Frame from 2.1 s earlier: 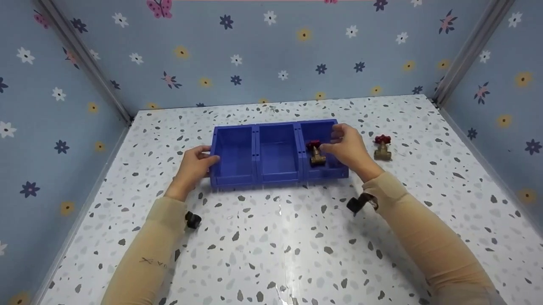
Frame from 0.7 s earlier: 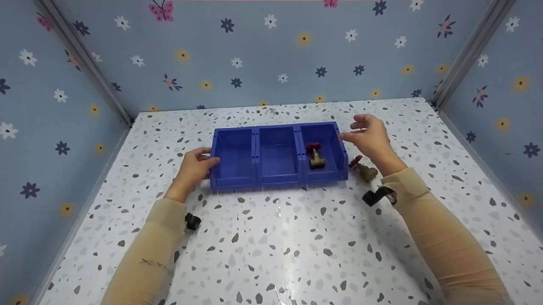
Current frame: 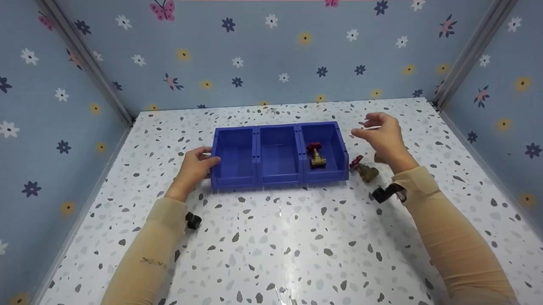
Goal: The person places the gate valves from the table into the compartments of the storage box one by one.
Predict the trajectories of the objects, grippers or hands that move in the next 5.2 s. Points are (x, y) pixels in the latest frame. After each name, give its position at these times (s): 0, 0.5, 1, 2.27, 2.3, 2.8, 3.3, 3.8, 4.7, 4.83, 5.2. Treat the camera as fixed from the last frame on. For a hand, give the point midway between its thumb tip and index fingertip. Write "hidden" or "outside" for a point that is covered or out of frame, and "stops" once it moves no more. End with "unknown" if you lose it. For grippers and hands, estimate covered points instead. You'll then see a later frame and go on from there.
brass gate valve with red handle: (380, 157) (380, 157) (380, 157) (380, 157) (380, 157) (383, 151) (382, 151) (383, 151) (384, 148) stops
right hand: (352, 120) (361, 121) (370, 124) (378, 140) (378, 140) (375, 147) (373, 150) (373, 151) (373, 149) stops

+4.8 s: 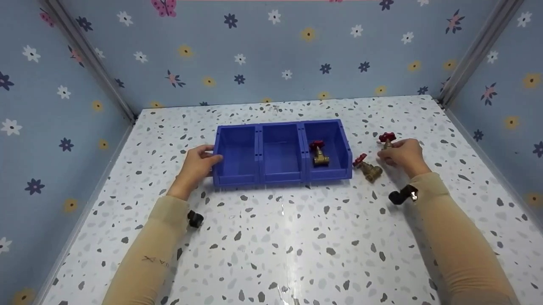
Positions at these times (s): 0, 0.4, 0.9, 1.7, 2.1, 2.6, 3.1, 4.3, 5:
brass gate valve with red handle: (388, 146) (388, 144) (387, 138) (383, 128) (378, 124) (374, 122) (367, 120) (347, 122) (334, 121)
right hand: (378, 146) (378, 144) (376, 139) (371, 128) (367, 125) (362, 123) (355, 122) (336, 125) (323, 125)

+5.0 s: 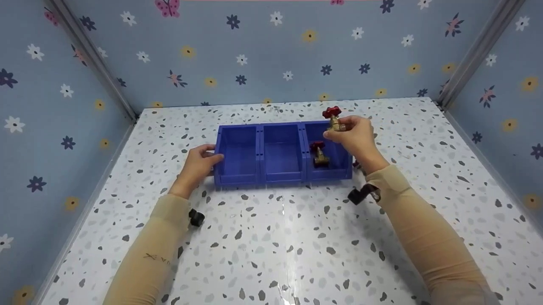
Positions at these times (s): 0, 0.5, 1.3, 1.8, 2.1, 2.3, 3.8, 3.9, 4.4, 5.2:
brass gate valve with red handle: (334, 121) (326, 120) (313, 121) (305, 123) (299, 124) (295, 127) (278, 140) (278, 141) (276, 148) (275, 152)
right hand: (324, 125) (316, 124) (303, 125) (294, 127) (289, 128) (285, 130) (268, 143) (268, 144) (266, 149) (266, 156)

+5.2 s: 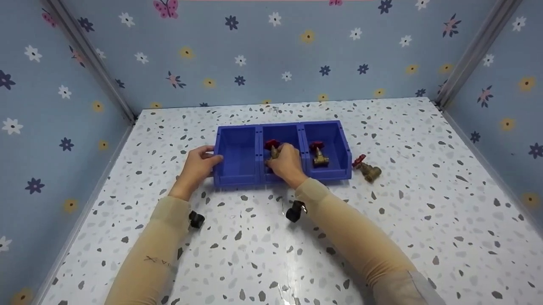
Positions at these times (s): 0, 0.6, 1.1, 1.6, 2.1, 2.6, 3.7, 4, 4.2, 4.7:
right hand: (266, 156) (270, 157) (270, 160) (270, 154) (275, 147) (283, 139) (294, 134) (299, 132) (302, 131) (314, 131)

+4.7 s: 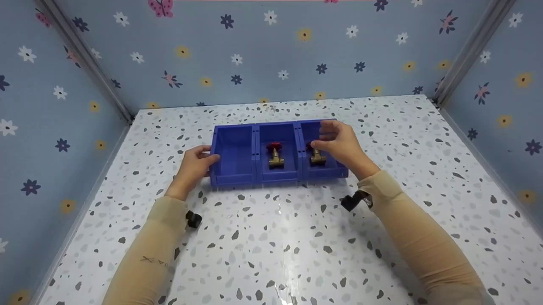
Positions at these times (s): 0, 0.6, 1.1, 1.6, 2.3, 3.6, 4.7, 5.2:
right hand: (310, 130) (323, 130) (329, 129) (335, 130) (345, 136) (358, 157) (357, 169) (359, 171)

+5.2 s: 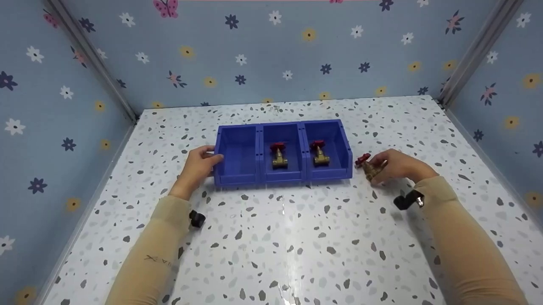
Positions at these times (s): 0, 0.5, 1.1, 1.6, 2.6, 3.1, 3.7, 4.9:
brass gate valve with red handle: (369, 167) (369, 166) (366, 167) (367, 166) (367, 161) (367, 152) (365, 142) (344, 134)
right hand: (363, 172) (363, 172) (360, 171) (359, 166) (360, 158) (360, 147) (356, 139) (336, 130)

